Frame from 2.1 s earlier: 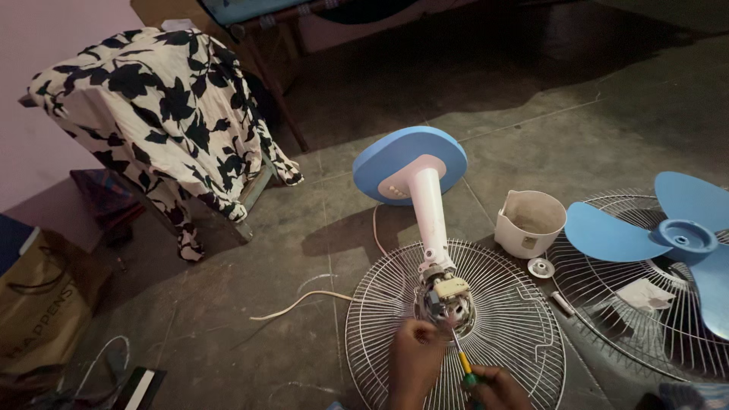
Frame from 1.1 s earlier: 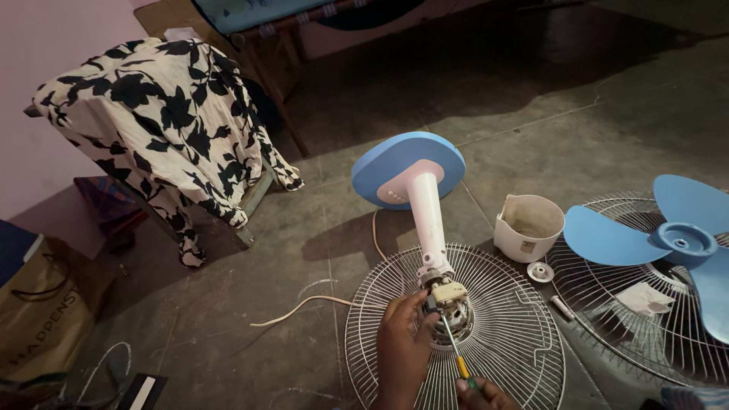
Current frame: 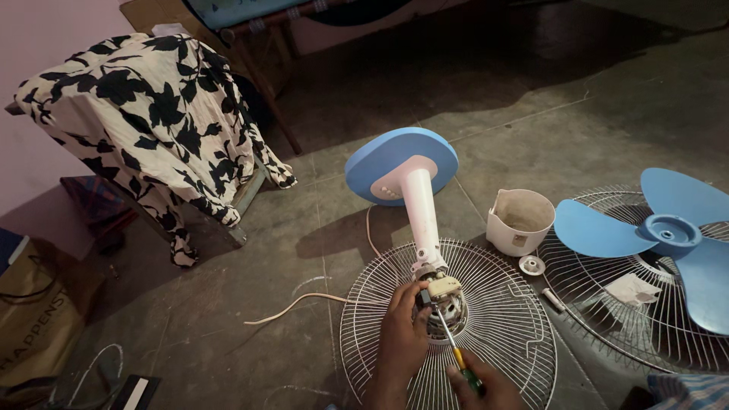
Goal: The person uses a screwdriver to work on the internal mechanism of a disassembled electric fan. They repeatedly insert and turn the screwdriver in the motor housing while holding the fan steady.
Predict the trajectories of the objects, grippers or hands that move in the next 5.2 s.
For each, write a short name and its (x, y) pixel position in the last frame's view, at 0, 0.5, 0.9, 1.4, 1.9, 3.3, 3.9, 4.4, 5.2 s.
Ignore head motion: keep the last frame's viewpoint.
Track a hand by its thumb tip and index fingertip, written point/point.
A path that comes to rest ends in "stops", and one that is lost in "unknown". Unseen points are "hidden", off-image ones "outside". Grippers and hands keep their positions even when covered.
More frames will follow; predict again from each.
green and yellow screwdriver: (459, 356) (455, 364) (470, 360) (463, 358) (461, 363) (461, 360) (462, 362) (463, 362) (473, 373)
left hand: (429, 311)/(426, 284) (429, 314)/(425, 286) (432, 311)/(403, 279) (449, 325)/(461, 336) (457, 327)/(457, 342) (444, 321)/(461, 323) (457, 325)/(458, 328) (444, 324)/(463, 325) (437, 315)/(446, 318)
right hand: (455, 370)/(463, 354) (454, 382)/(459, 357) (463, 380)/(468, 346) (468, 370)/(471, 352) (462, 381)/(461, 380) (476, 368)/(451, 368) (467, 373)/(461, 365) (462, 375)/(455, 374) (466, 388)/(464, 380)

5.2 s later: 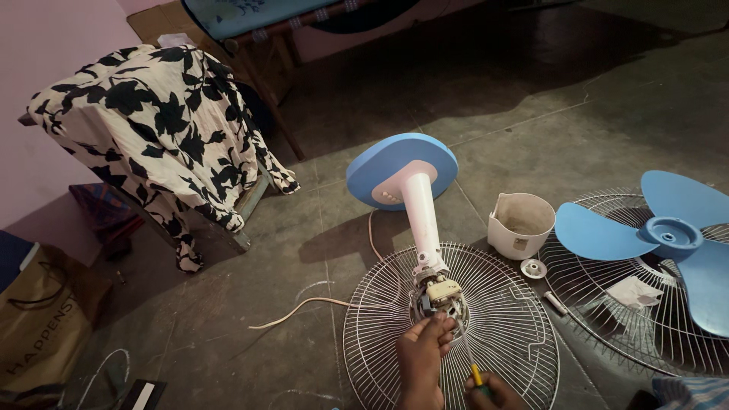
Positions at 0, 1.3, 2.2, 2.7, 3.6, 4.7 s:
green and yellow screwdriver: (476, 374) (499, 360) (499, 259) (480, 321) (473, 317) (470, 326)
small metal screw: (439, 314) (416, 319) (430, 316) (456, 336) stops
left hand: (439, 315)/(449, 318) (421, 316)/(420, 311) (429, 329)/(434, 318) (450, 346)/(458, 337) stops
right hand: (469, 389)/(466, 380) (492, 369)/(486, 365) (488, 262)/(498, 290) (469, 344)/(466, 334) (461, 338)/(460, 336) (461, 343)/(466, 344)

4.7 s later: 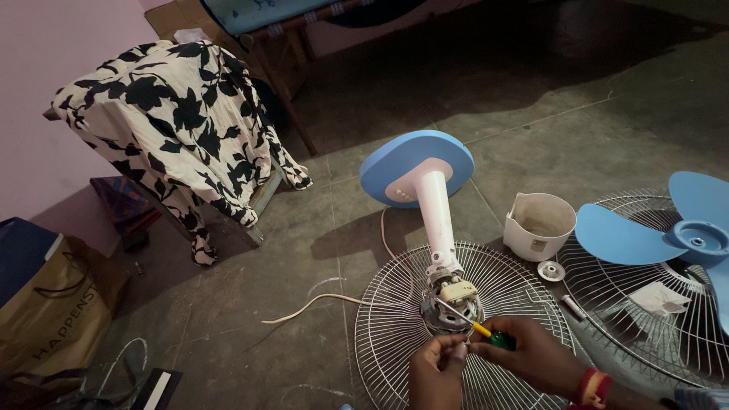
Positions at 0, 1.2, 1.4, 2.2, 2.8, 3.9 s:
green and yellow screwdriver: (482, 330) (516, 281) (567, 244) (588, 317) (585, 315) (490, 343)
small metal screw: (467, 343) hidden hidden hidden hidden (593, 355)
left hand: (462, 349)/(466, 343) (459, 342)/(462, 343) (456, 340)/(462, 343) (458, 342)/(462, 347) (462, 342)/(463, 348) (439, 323)/(430, 307)
right hand: (472, 348)/(477, 349) (505, 295)/(512, 302) (557, 259)/(559, 261) (605, 346)/(608, 351) (605, 347)/(611, 349) (496, 352)/(482, 346)

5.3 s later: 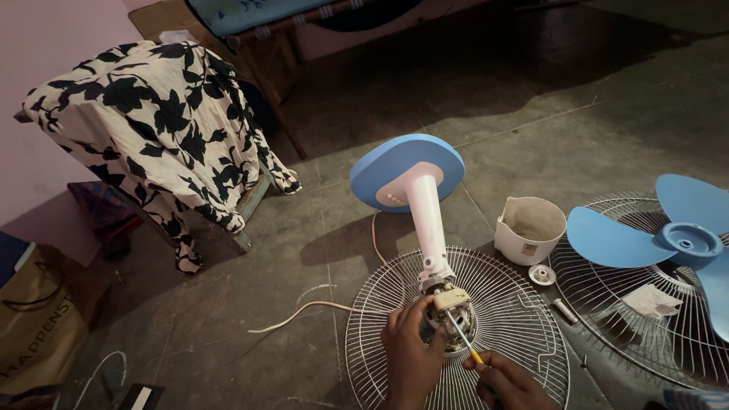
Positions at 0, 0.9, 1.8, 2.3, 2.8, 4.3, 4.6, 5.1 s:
green and yellow screwdriver: (477, 359) (469, 360) (461, 368) (474, 368) stops
left hand: (448, 329)/(430, 296) (435, 321)/(431, 304) (455, 326)/(468, 339) (474, 338)/(476, 347) (471, 337)/(469, 348) (469, 340)/(462, 346) (464, 339)/(469, 344) (472, 342)/(466, 341)
right hand: (485, 373)/(472, 368) (472, 367)/(463, 372) (463, 393)/(461, 392) (472, 388)/(483, 397) (471, 387)/(474, 390) (464, 391)/(479, 378) (481, 376)/(464, 374) (472, 379)/(474, 371)

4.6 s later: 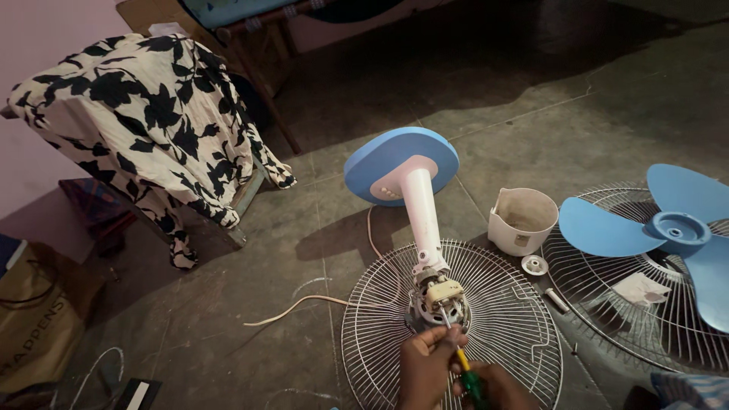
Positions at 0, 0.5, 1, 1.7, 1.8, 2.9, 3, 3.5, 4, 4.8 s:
green and yellow screwdriver: (462, 360) (466, 358) (463, 359) (457, 359) (457, 361) (466, 361) (472, 364) (493, 337) (483, 340) (570, 314)
small metal screw: hidden hidden hidden hidden hidden (438, 314) (436, 312) (454, 335) (452, 346) hidden
left hand: (457, 330)/(462, 335) (465, 333)/(459, 332) (448, 325)/(467, 327) (446, 331)/(458, 332) (445, 329)/(457, 331) (438, 310)/(443, 317) (434, 308)/(442, 316) (450, 333)/(450, 329) (452, 345)/(452, 347) (443, 333)/(446, 340)
right hand: (474, 366)/(458, 364) (466, 370)/(468, 361) (470, 371)/(454, 370) (461, 366)/(448, 368) (453, 368)/(447, 367) (456, 375)/(456, 363) (457, 375)/(459, 366) (466, 340)/(462, 342) (458, 345)/(457, 348) (575, 328)/(576, 340)

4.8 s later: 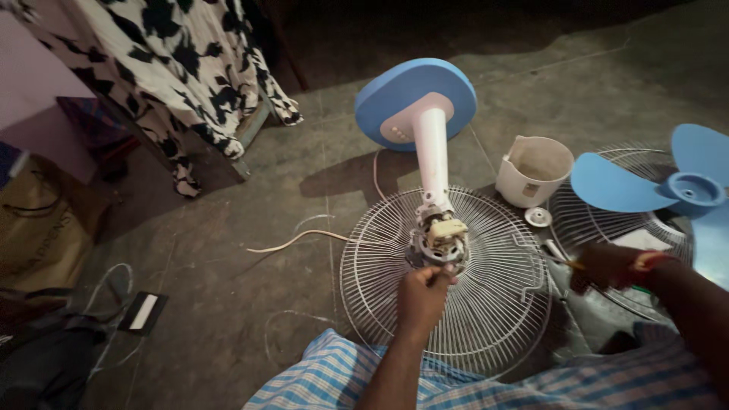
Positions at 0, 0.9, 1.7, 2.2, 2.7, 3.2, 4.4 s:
green and yellow screwdriver: (576, 266) (596, 257) (492, 268) (492, 295) (491, 287) (478, 288) (484, 288)
left hand: (450, 270)/(451, 277) (441, 264)/(440, 282) (448, 269)/(430, 250) (455, 264)/(428, 239) (453, 241)/(445, 218) (431, 247)/(424, 229) (476, 260)/(477, 271)
right hand: (579, 280)/(578, 291) (595, 270)/(611, 282) (497, 260)/(470, 262) (489, 277)/(474, 289) (493, 267)/(472, 280) (482, 279)/(465, 296) (474, 277)/(466, 284)

